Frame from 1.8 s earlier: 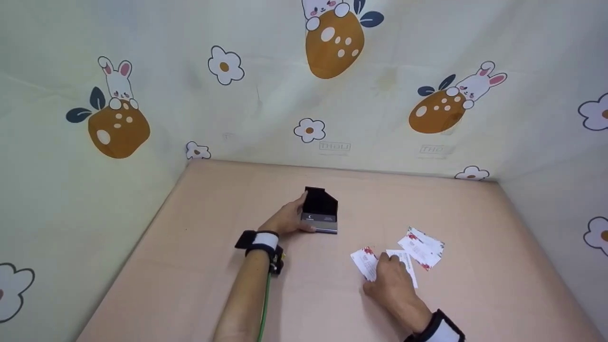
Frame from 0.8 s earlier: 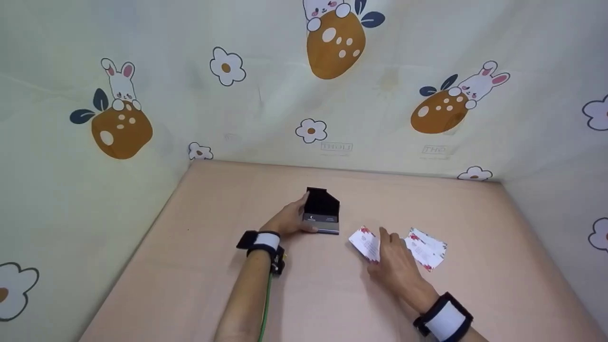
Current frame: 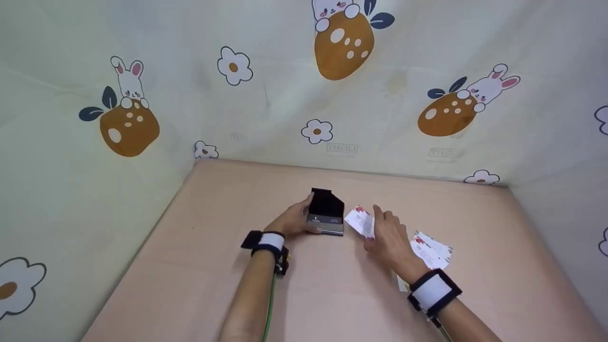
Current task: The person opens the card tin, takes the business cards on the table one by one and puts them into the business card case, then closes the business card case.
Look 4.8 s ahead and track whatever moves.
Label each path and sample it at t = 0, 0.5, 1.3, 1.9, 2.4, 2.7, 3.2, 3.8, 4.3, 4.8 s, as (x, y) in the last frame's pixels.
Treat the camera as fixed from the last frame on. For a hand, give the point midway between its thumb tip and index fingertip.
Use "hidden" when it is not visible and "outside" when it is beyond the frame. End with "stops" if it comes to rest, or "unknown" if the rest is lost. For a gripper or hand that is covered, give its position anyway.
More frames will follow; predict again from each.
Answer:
white business card with red flowers: (361, 222) (350, 216) (328, 211) (322, 211) (321, 211) (321, 212) (320, 214) (320, 218) stops
right hand: (367, 227) (357, 218) (335, 211) (329, 212) (328, 219) (328, 220) (326, 224) (327, 229) (326, 233) (330, 233)

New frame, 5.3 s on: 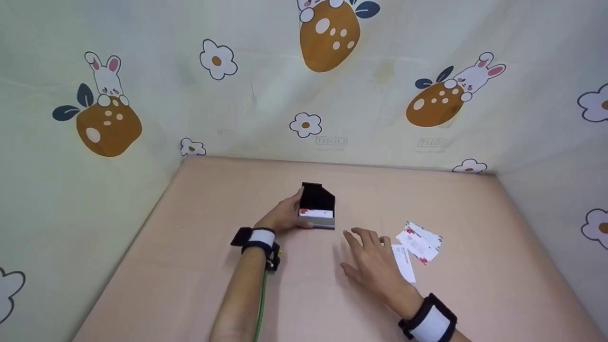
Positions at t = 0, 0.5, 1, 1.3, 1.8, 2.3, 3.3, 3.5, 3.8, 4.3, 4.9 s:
white business card with printed text: (404, 263) (404, 263) (404, 263) (404, 263) (394, 264) (395, 264) (395, 263) (391, 262) (389, 260) (386, 260) (377, 243)
right hand: (340, 251) (362, 266) (382, 272) (390, 275) (396, 278) (400, 275) (404, 275) (401, 275) (396, 273) (394, 274) (388, 251)

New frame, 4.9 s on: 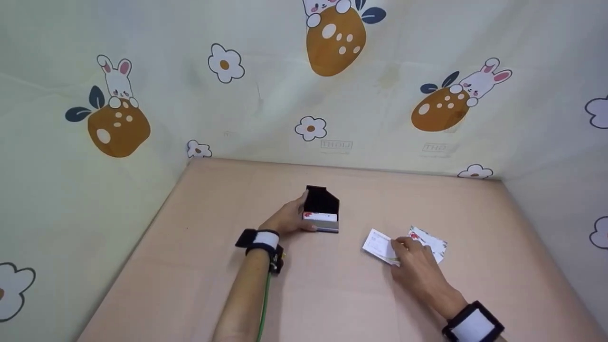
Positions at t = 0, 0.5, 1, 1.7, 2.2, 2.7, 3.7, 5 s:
white business card with printed text: (381, 246) (371, 239) (358, 230) (345, 220) (336, 213) (324, 211) (317, 209) (316, 211)
right hand: (392, 256) (382, 245) (366, 238) (353, 225) (344, 218) (333, 213) (327, 213) (324, 219)

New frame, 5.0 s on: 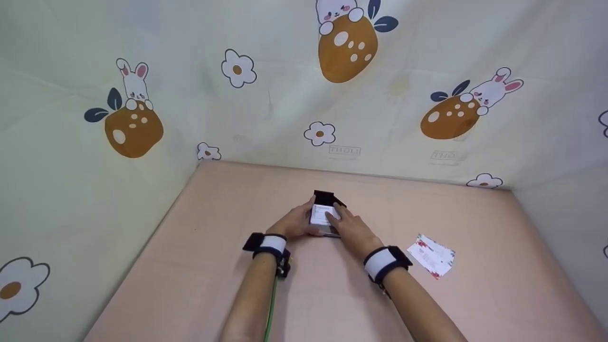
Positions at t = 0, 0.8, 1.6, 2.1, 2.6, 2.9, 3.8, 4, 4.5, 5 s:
right hand: (331, 224) (330, 231) (330, 238) (348, 237) (385, 249) (405, 256) (429, 265) stops

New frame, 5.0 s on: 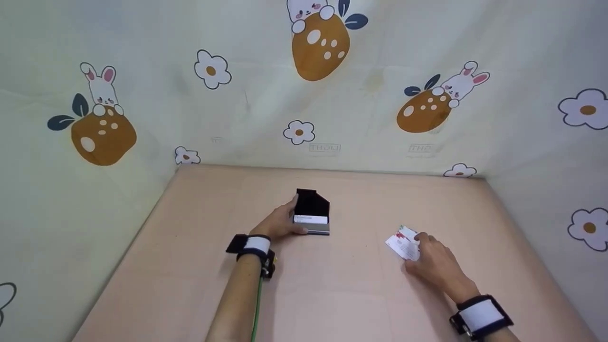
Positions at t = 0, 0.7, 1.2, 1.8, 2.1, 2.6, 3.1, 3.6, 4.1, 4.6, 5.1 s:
white business card with red flowers: (403, 246) (386, 235) (368, 224) (353, 219) (346, 215) (331, 211) (318, 211) (311, 212) stops
right hand: (410, 254) (394, 241) (374, 229) (359, 226) (351, 221) (336, 217) (326, 214) (317, 216) (315, 217) (313, 221) (315, 225)

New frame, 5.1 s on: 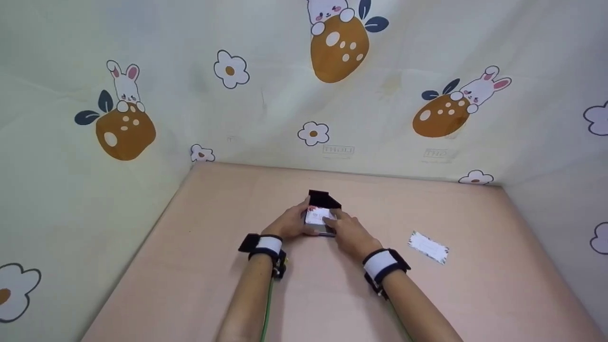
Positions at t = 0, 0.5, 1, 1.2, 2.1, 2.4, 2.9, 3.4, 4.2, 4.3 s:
right hand: (326, 227) (327, 232) (326, 236) (329, 234) (382, 236) (404, 239) (424, 245) (432, 254) stops

